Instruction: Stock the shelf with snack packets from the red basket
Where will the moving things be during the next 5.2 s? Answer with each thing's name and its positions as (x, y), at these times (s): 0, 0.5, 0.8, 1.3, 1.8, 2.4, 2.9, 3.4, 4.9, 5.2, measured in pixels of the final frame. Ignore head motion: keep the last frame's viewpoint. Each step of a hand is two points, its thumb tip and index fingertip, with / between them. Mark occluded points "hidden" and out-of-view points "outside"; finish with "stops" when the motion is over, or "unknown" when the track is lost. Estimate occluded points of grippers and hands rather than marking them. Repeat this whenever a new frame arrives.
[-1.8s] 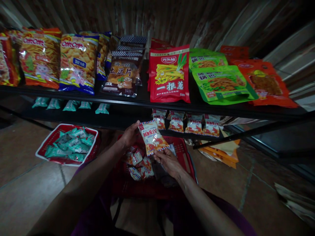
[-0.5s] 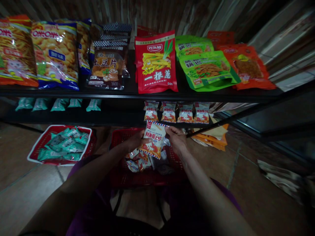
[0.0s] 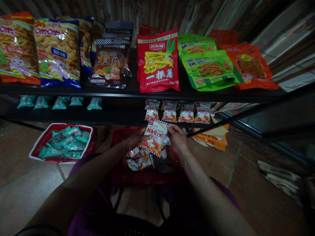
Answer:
white and orange snack packet: (154, 136) (155, 135) (154, 135) (153, 139) (152, 138) (143, 125) (143, 125) (145, 125) (146, 122) (147, 122)
left hand: (154, 138)/(156, 132) (153, 138)/(153, 131) (151, 132)/(154, 129) (148, 128)/(150, 128) (147, 126)/(148, 128) (135, 117)/(135, 119) (135, 116)/(136, 119) (137, 117)/(138, 118) (145, 125)/(145, 122) (146, 124)/(145, 122)
right hand: (167, 126)/(168, 127) (164, 126)/(164, 126) (164, 126)/(164, 126) (161, 128)/(161, 128) (160, 127)/(160, 129) (157, 131)/(157, 132) (153, 135)/(154, 133) (154, 134)/(156, 132) (155, 132)/(157, 132) (149, 136)/(151, 137)

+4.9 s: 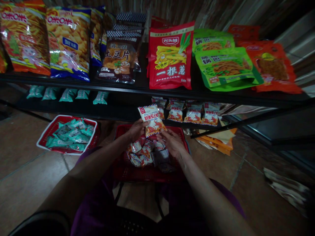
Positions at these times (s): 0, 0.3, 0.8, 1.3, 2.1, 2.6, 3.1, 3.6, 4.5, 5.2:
right hand: (161, 130)/(163, 131) (154, 134)/(156, 135) (154, 135)/(157, 135) (154, 134)/(157, 136) (162, 129)/(163, 130) (162, 129)/(164, 130) (162, 129)/(163, 131) (162, 129)/(161, 130) (162, 132)/(159, 125) (159, 135)/(157, 126)

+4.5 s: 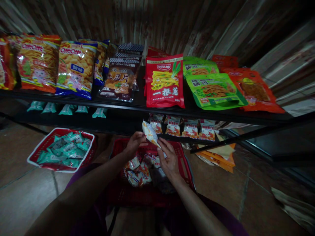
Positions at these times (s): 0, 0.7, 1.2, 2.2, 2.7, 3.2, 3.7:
white and orange snack packet: (150, 134) (147, 138) (155, 153) (158, 153) (158, 154) (157, 154) (156, 153)
left hand: (146, 137)/(143, 135) (148, 142)/(149, 134) (153, 158)/(158, 148) (156, 157)/(159, 151) (157, 156)/(159, 150) (157, 150)/(158, 151) (154, 147)/(156, 149)
right hand: (159, 149)/(156, 141) (156, 152)/(154, 143) (166, 141)/(165, 139) (170, 142)/(169, 143) (170, 142)/(171, 144) (168, 142)/(169, 143) (168, 142)/(168, 143)

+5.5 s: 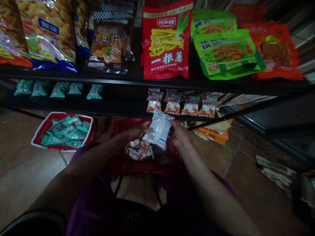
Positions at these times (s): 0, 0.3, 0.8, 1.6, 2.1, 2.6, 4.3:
white and orange snack packet: (159, 129) (157, 130) (157, 129) (151, 120) (152, 120) (147, 115) (150, 121)
right hand: (170, 121)/(170, 122) (168, 119)/(168, 122) (172, 117)/(170, 121) (159, 123)/(160, 121) (159, 123)/(160, 121) (156, 126)/(157, 121) (151, 131)/(154, 118)

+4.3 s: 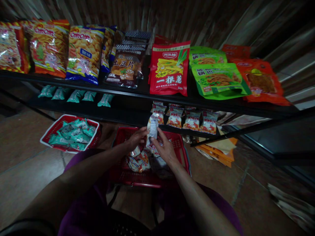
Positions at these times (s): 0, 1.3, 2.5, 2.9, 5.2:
white and orange snack packet: (153, 130) (146, 129) (141, 131) (147, 133) hidden
left hand: (149, 132)/(151, 129) (144, 138)/(145, 135) (140, 138)/(139, 136) (148, 135)/(148, 132) unknown
right hand: (152, 139)/(157, 128) (149, 135)/(151, 133) (145, 139)/(148, 137) (151, 141)/(153, 138) unknown

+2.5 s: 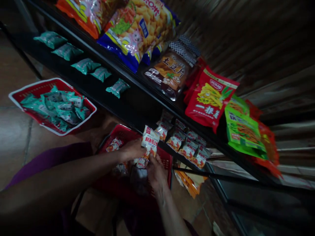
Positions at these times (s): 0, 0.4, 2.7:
white and orange snack packet: (149, 144) (155, 149) hidden
left hand: (146, 151)/(145, 147) (158, 153)/(155, 147) unknown
right hand: (150, 155)/(152, 152) (158, 161)/(158, 156) unknown

